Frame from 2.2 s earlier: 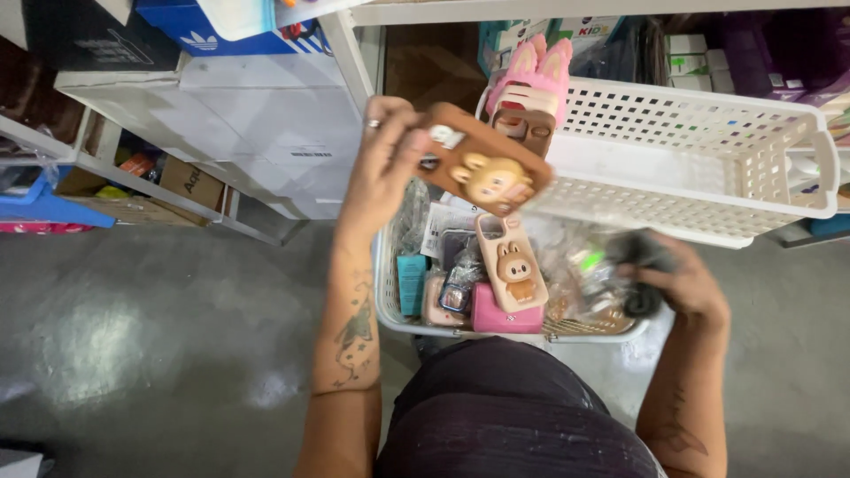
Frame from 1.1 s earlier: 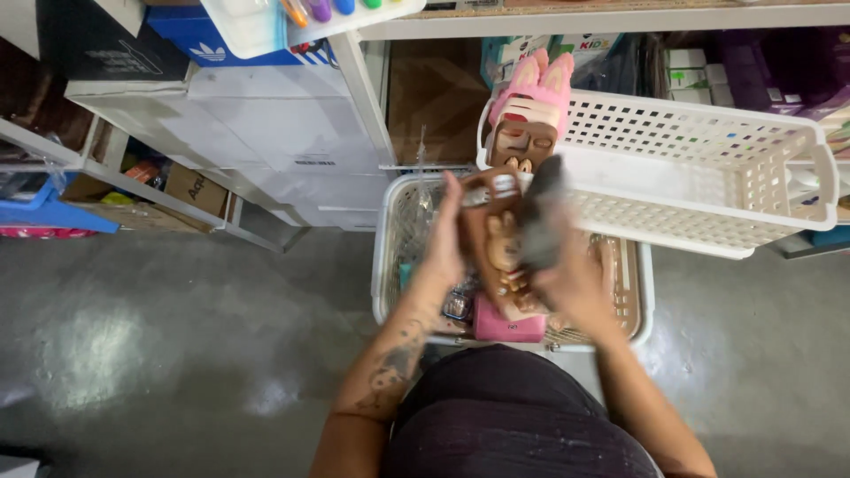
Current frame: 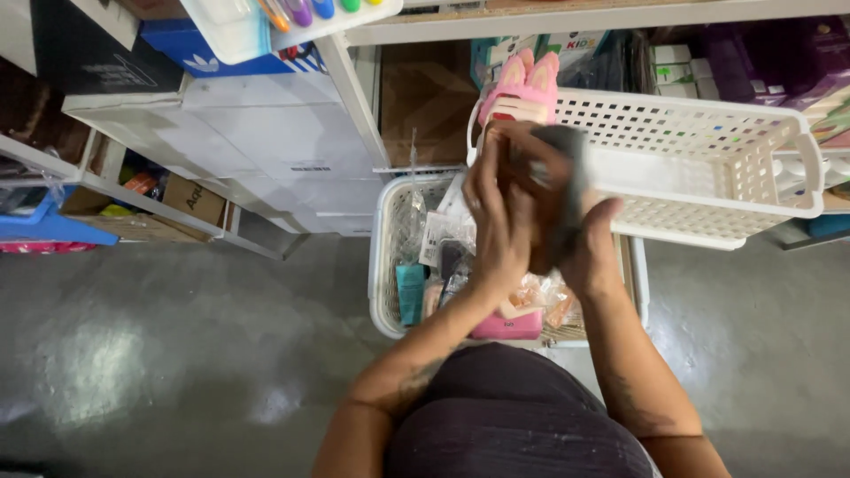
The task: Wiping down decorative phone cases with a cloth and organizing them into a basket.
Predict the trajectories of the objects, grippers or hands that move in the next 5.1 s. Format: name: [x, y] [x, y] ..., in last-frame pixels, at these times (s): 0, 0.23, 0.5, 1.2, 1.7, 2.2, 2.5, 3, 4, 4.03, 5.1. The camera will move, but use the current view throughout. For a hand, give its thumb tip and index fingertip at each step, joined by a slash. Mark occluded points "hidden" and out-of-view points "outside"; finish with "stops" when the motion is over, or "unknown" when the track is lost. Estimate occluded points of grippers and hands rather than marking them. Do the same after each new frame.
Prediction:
brown bunny phone case: [529, 193] [523, 158] [430, 152] [455, 199] [631, 189] [653, 137] [624, 158] [621, 169] [573, 199] [568, 201] [530, 231]
dark grey cloth: [564, 186] [550, 143] [471, 190] [412, 321] stops
clear plastic bag with green sticker: [545, 292] [545, 292] [545, 292] [545, 292] [545, 292] [543, 249] [563, 261] [534, 291] [545, 263] [545, 260] [541, 237]
left hand: [527, 198]/[493, 142] [536, 183]/[497, 126] [445, 153]/[455, 136] [426, 175]/[444, 171] [484, 223]/[458, 213] [519, 226]/[511, 214] [528, 225]/[522, 223] [538, 237]/[540, 228] [526, 199]/[527, 197] [524, 198]/[525, 196] [545, 256]/[529, 202]
right hand: [596, 185]/[541, 153] [543, 193]/[528, 194] [461, 253]/[476, 196] [506, 276]/[500, 245] [655, 179]/[668, 172] [688, 157]/[745, 132] [675, 169]/[708, 140] [671, 183]/[697, 188] [605, 207]/[628, 197] [599, 212]/[625, 204] [550, 225]/[557, 223]

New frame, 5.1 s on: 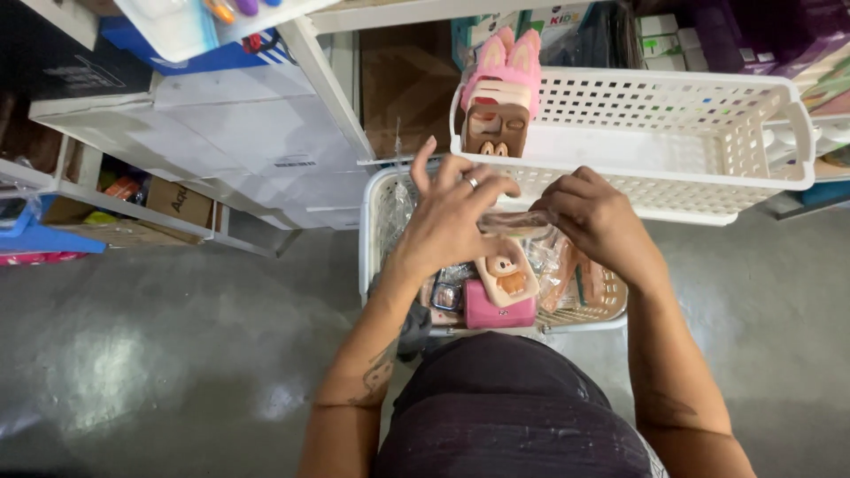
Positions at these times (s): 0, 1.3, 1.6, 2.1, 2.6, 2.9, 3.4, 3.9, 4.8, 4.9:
brown bunny phone case: [515, 223] [497, 255] [505, 258] [497, 275] [491, 264] [485, 261] [494, 257] [491, 247] [491, 254] [492, 256]
beige bunny phone case: [505, 268] [633, 185] [619, 200] [574, 214] [570, 244] [565, 242] [539, 240] [523, 225] [500, 229] [498, 233]
clear plastic bag with green sticker: [521, 232] [512, 257] [519, 255] [507, 277] [503, 268] [495, 266] [499, 261] stops
left hand: [531, 249]/[512, 194] [500, 254]/[505, 241] [498, 266]/[507, 263] [500, 266]/[498, 261] [475, 247]/[493, 179] [463, 234]/[481, 148] [483, 235]/[520, 167] [473, 212]/[499, 145] [471, 216]/[491, 188] [472, 220]/[491, 213]
right hand: [536, 216]/[543, 213] [639, 226]/[651, 203] [623, 235]/[663, 191] [585, 249]/[611, 228] [579, 274]/[606, 234] [570, 274]/[594, 248] [547, 263]/[563, 246] [528, 250]/[535, 231] [539, 269]/[537, 226] [531, 269]/[532, 226]

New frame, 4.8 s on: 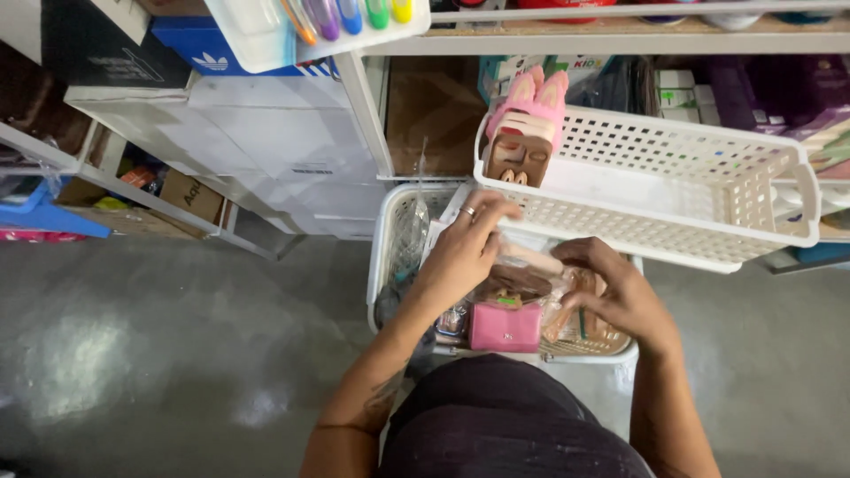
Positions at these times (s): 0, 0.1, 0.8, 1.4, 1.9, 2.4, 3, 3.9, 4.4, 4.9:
brown bunny phone case: [515, 281] [514, 283] [517, 279] [522, 280] [521, 288] [519, 288] [467, 242] [466, 225] [481, 256] [466, 195]
beige bunny phone case: [527, 258] [523, 262] [537, 255] [532, 255] [526, 270] [529, 270] [483, 181] [461, 165] [463, 182] [461, 135]
dark grey cloth: [398, 319] [398, 319] [398, 319] [398, 319] [398, 319] [398, 319] [398, 319] [534, 236] [500, 225] [476, 313]
clear plastic bag with green sticker: [517, 283] [515, 283] [520, 279] [522, 278] [521, 281] [521, 284] [466, 237] [469, 220] [479, 245] [465, 195]
left hand: [497, 242]/[522, 217] [498, 246]/[518, 241] [529, 255]/[523, 249] [518, 249]/[513, 246] [513, 247]/[506, 219] [499, 253]/[513, 256] [477, 224]/[454, 181] [452, 189]/[435, 172] [462, 215]/[456, 197] [441, 177]/[424, 152]
right hand: [559, 300]/[559, 257] [550, 299]/[555, 257] [556, 263]/[570, 252] [545, 257]/[554, 253] [546, 257]/[554, 251] [536, 289]/[544, 263] [536, 188]/[516, 209] [531, 267]/[551, 210] [498, 225]/[506, 215] [506, 245]/[520, 201]

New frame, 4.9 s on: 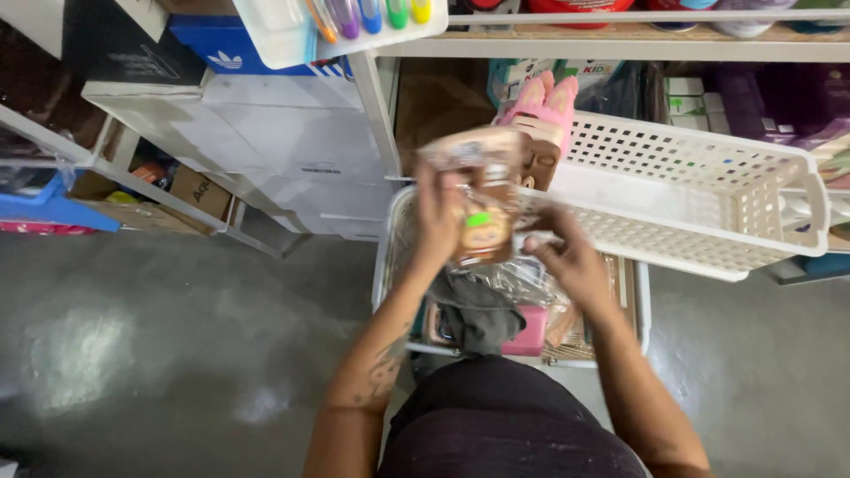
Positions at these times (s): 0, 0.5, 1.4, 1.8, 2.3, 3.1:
brown bunny phone case: [478, 199] [629, 126] [606, 134] [598, 131] [606, 134] [602, 141]
beige bunny phone case: [475, 139] [657, 85] hidden hidden hidden hidden
dark grey cloth: [475, 312] [475, 312] [475, 312] [475, 312] [475, 312] [514, 321]
clear plastic bag with green sticker: [477, 199] [631, 123] [606, 133] [599, 129] [606, 133] [604, 139]
left hand: [454, 181]/[438, 155] [627, 112]/[616, 87] [593, 143]/[589, 123] [613, 217]/[603, 197] [619, 217]/[598, 197] [539, 279]/[529, 269]
right hand: [517, 250]/[531, 206] [638, 134]/[664, 112] [625, 126]/[634, 90] [620, 124]/[629, 86] [613, 140]/[658, 68] [547, 306]/[550, 282]

